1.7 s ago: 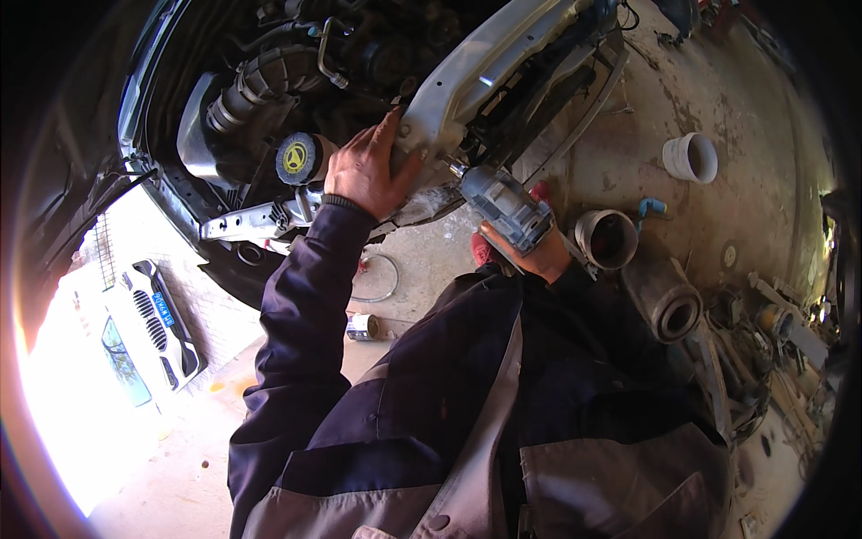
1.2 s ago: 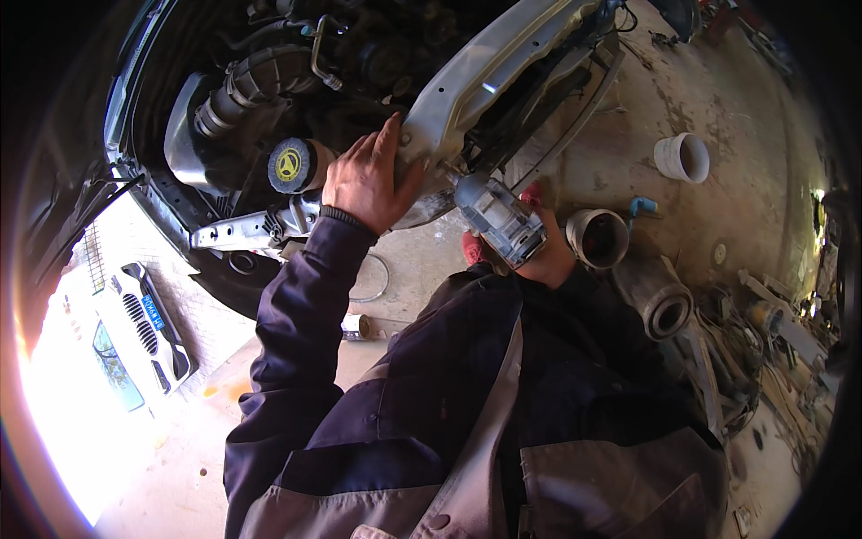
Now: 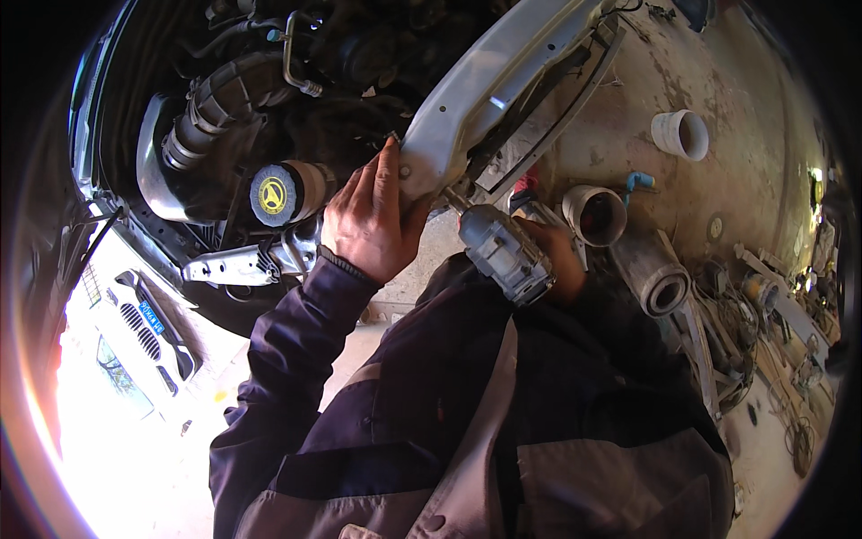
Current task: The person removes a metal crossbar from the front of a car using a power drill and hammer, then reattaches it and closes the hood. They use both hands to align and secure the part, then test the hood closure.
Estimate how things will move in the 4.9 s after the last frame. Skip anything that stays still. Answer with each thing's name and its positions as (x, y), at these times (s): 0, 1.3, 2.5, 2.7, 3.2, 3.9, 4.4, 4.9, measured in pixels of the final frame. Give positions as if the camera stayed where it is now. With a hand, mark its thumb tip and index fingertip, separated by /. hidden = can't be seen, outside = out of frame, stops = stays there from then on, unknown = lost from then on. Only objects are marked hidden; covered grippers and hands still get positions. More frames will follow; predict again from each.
cordless impact driver: (505, 253) (521, 246) (566, 240) (553, 242) (596, 202) (532, 112) (486, 86) (481, 80)
left hand: (421, 198)/(393, 135) (432, 189)/(449, 160) (537, 276)/(536, 257) (526, 268)/(525, 241) (446, 188)/(443, 163) (412, 128)/(389, 103) (440, 145)/(413, 127) (440, 158)/(417, 144)
right hand: (505, 259)/(498, 226) (506, 269)/(507, 249) (541, 265)/(540, 240) (529, 269)/(533, 241) (572, 218)/(572, 217) (531, 77)/(527, 77) (481, 69)/(478, 72) (476, 70)/(475, 70)

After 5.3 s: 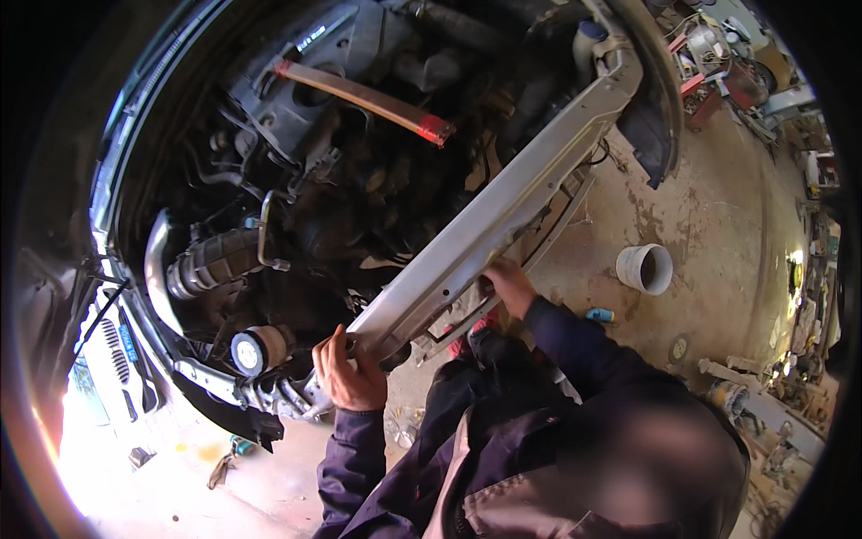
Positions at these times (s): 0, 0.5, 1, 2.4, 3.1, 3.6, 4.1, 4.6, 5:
silver car hood: (57, 243) (57, 243) (57, 243) hidden hidden hidden (698, 212) (475, 128) (486, 112)
left hand: (355, 345)/(336, 325) (355, 288)/(342, 263) (296, 106)/(287, 99) unknown
right hand: (477, 276)/(474, 271) (528, 324)/(522, 327) (573, 258)/(567, 260) unknown

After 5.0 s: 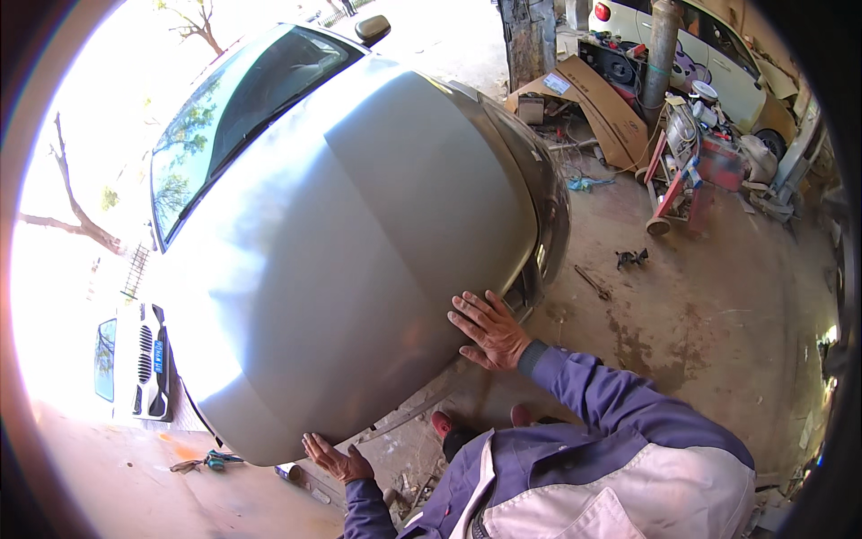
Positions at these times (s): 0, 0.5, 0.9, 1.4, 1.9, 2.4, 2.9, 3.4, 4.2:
left hand: (347, 442)/(312, 432) (314, 407)/(286, 395) (318, 412)/(296, 399) (318, 414)/(298, 400) (312, 412)/(289, 397) (312, 408)/(286, 396) (313, 408)/(291, 394) (336, 436)/(342, 442) (286, 445)/(303, 428)
right hand: (461, 348)/(451, 313) (478, 239)/(486, 210) (482, 244)/(484, 218) (485, 244)/(485, 221) (479, 243)/(482, 222) (478, 243)/(480, 223) (488, 247)/(488, 223) (485, 304)/(488, 317) (487, 274)/(474, 284)

